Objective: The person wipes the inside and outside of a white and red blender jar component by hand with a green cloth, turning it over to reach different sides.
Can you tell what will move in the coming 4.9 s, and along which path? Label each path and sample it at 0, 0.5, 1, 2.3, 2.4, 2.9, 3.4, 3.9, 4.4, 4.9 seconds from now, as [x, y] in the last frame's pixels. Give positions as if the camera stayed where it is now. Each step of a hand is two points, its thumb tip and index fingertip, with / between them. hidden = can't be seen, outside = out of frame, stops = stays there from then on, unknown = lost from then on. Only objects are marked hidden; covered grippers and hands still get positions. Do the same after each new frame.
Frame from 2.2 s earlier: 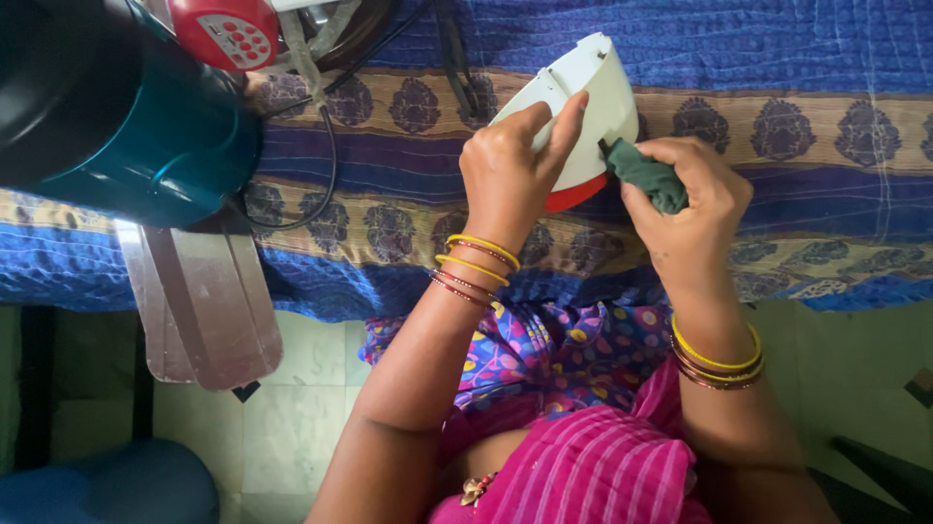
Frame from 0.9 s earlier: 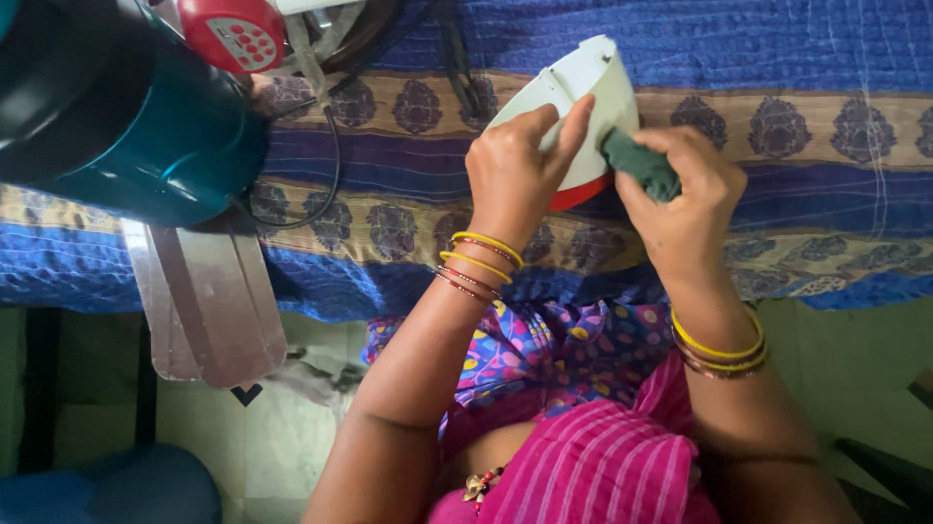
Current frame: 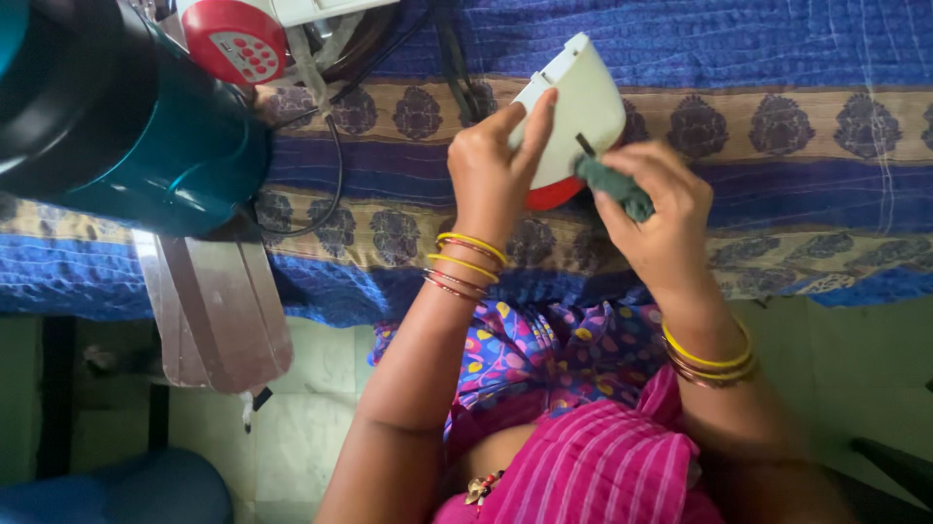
white and red blender housing: [569, 122] [574, 121] [548, 144] [552, 146] [541, 148] [524, 160] [567, 148] [550, 159] [554, 147] [557, 147]
dark green cloth: [615, 186] [568, 101] [602, 174] [610, 167] [596, 170] [556, 194] [530, 161] [588, 211] [604, 189] [605, 186]
left hand: [548, 102]/[528, 132] [533, 116]/[518, 152] [511, 146]/[488, 178] [481, 162]/[495, 177] [469, 158]/[482, 173] [485, 137]/[487, 189] [498, 122]/[491, 174] [499, 114]/[486, 173] [493, 120]/[483, 175] [516, 126]/[501, 170]
right hand: [599, 187]/[608, 160] [563, 166]/[551, 129] [601, 66]/[584, 44] [606, 63]/[599, 41] [592, 71]/[587, 47] [556, 143]/[541, 125] [555, 188]/[529, 172] [610, 120]/[599, 96] [620, 96]/[610, 77] [627, 96]/[605, 72]

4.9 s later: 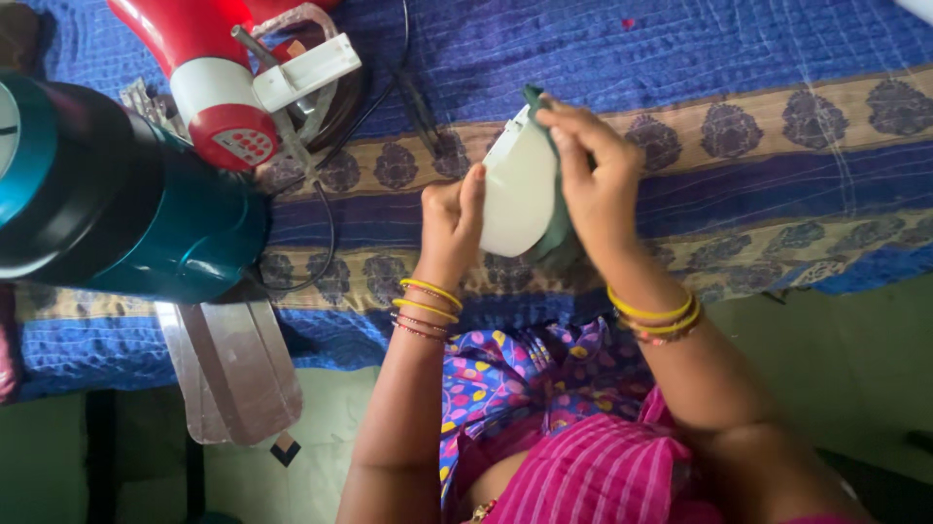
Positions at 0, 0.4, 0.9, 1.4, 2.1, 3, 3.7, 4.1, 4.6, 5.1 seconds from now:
white and red blender housing: [519, 183] [481, 207] [513, 210] [513, 213] [493, 202] [500, 184] [527, 187] [518, 189] [492, 182] [512, 189]
dark green cloth: [558, 213] [434, 212] [538, 129] [572, 220] [494, 154] [558, 214] [569, 208] [559, 278] [570, 202] [545, 225]
left hand: [477, 172]/[475, 211] [412, 200]/[428, 245] [458, 189]/[457, 230] [453, 198]/[451, 241] [427, 196]/[446, 239] [417, 176]/[455, 176] [441, 161]/[470, 204] [431, 179]/[464, 218] [404, 178]/[445, 182] [425, 170]/[456, 204]
right hand: [562, 133]/[536, 117] [466, 257]/[445, 245] [556, 154]/[541, 141] [549, 137]/[536, 124] [527, 171]/[517, 152] [542, 205]/[541, 189] [576, 229]/[560, 215] [557, 234]/[543, 228] [564, 206]/[566, 184] [561, 250]/[546, 253]

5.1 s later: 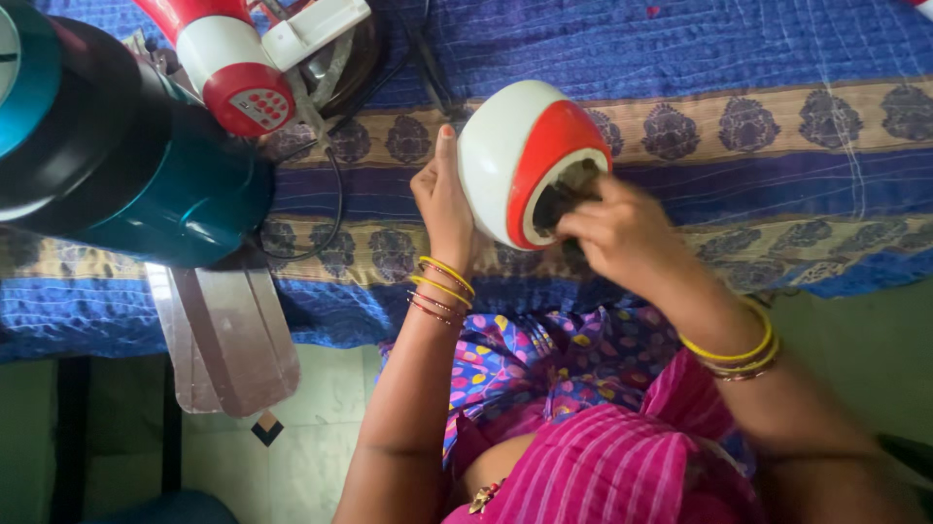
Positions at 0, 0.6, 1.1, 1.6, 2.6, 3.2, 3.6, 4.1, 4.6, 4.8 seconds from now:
white and red blender housing: [531, 163] [520, 157] [528, 163] [525, 153] [521, 151] [531, 145] [499, 100] [501, 112] [520, 98] [530, 95]
dark green cloth: [566, 201] [580, 216] [609, 165] [541, 196] [554, 187] [570, 167] [609, 142] [644, 121] [542, 126] [569, 145]
left hand: [442, 136]/[471, 175] [427, 135]/[471, 153] [444, 134]/[478, 170] [439, 134]/[474, 161] [449, 129]/[475, 178] [459, 121]/[495, 144] [447, 40]/[452, 77] [458, 54]/[453, 99] [497, 17]/[481, 73] [519, 6]/[498, 55]
right hand: [579, 228]/[564, 230] [584, 205]/[590, 181] [612, 114]/[620, 89] [553, 187]/[550, 163] [549, 128]/[554, 111] [592, 74]/[604, 65] [631, 110]/[631, 84] [634, 101]/[646, 98] [535, 154]/[546, 134] [580, 96]/[587, 82]

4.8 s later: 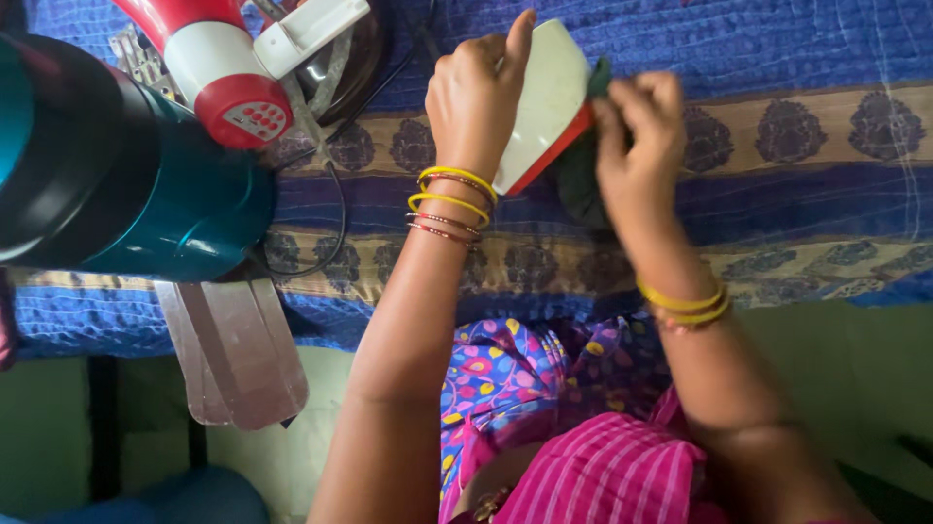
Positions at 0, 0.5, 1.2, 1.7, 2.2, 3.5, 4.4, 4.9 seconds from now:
dark green cloth: [583, 160] [575, 136] [603, 160] [588, 151] [570, 139] [600, 153] [559, 151] [556, 142]
right hand: [595, 108]/[602, 94] [560, 134]/[582, 135] [605, 64]/[617, 78] [588, 101]/[600, 104] [548, 157]/[559, 152] [603, 60]/[608, 63] [537, 169]/[546, 165] [552, 157]/[552, 162]

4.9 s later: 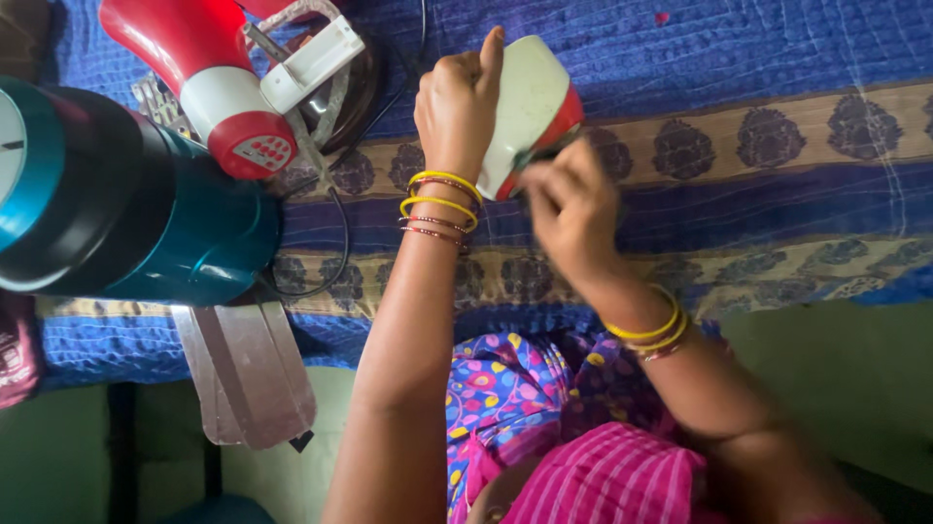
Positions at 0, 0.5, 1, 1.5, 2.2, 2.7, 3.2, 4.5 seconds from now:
white and red blender housing: [525, 112] [518, 116] [521, 111] [517, 110] [530, 104] [532, 107] [531, 115] [538, 128]
dark green cloth: [542, 154] [572, 122] [568, 149] [568, 143] [529, 165] [566, 132] [585, 161] [585, 180]
left hand: [497, 32]/[486, 87] [495, 29]/[486, 82] [494, 27]/[488, 80] [487, 26]/[481, 82] [502, 18]/[494, 64] [510, 15]/[500, 64] [507, 34]/[495, 83] [520, 58]/[502, 108]
right hand: [539, 168]/[540, 173] [560, 120]/[567, 122] [566, 103]/[575, 105] [567, 85]/[573, 87] [536, 176]/[529, 170] [566, 117]/[569, 118] [579, 69]/[584, 75] [566, 58]/[568, 47]

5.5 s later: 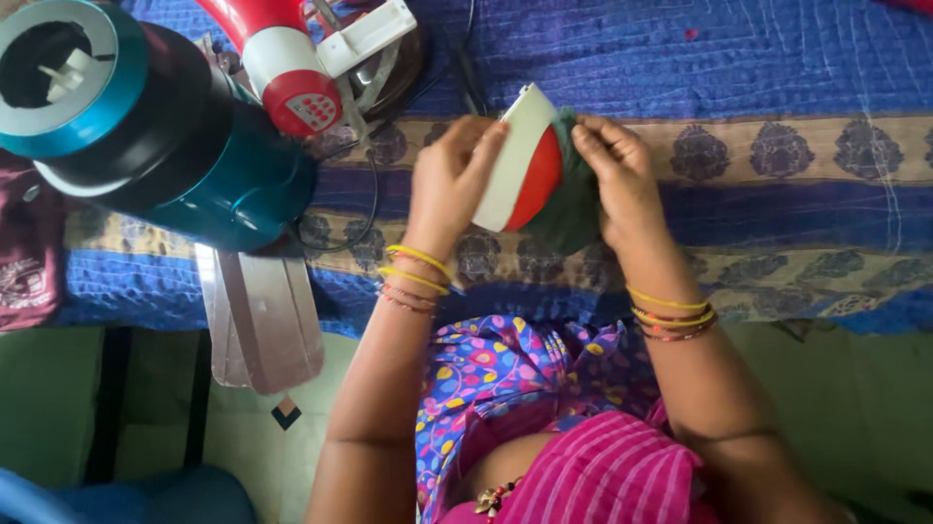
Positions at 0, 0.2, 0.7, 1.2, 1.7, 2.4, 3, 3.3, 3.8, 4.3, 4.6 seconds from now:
white and red blender housing: [520, 162] [535, 156] [554, 130] [566, 120] [561, 120] [567, 119] [568, 120] [558, 138] [567, 144] [561, 134] [556, 142]
dark green cloth: [569, 198] [576, 194] [562, 165] [622, 197] [580, 156] [636, 204] [637, 215] [602, 179] [597, 193] [578, 185] [601, 172]
left hand: [495, 125]/[493, 130] [538, 109]/[527, 128] [557, 66]/[537, 93] [567, 47]/[546, 78] [569, 42]/[548, 74] [568, 38]/[548, 72] [547, 47]/[539, 91] [527, 91]/[524, 134] [546, 116]/[547, 137] [546, 124]/[547, 124] [522, 125]/[517, 144]
right hand: [579, 131]/[569, 123] [587, 127]/[584, 115] [559, 182]/[562, 170] [550, 186]/[547, 170] [574, 162]/[569, 143] [562, 177]/[567, 171] [540, 182]/[541, 173] [600, 72]/[605, 63] [599, 84]/[597, 73] [573, 131]/[571, 119] [611, 83]/[604, 80]

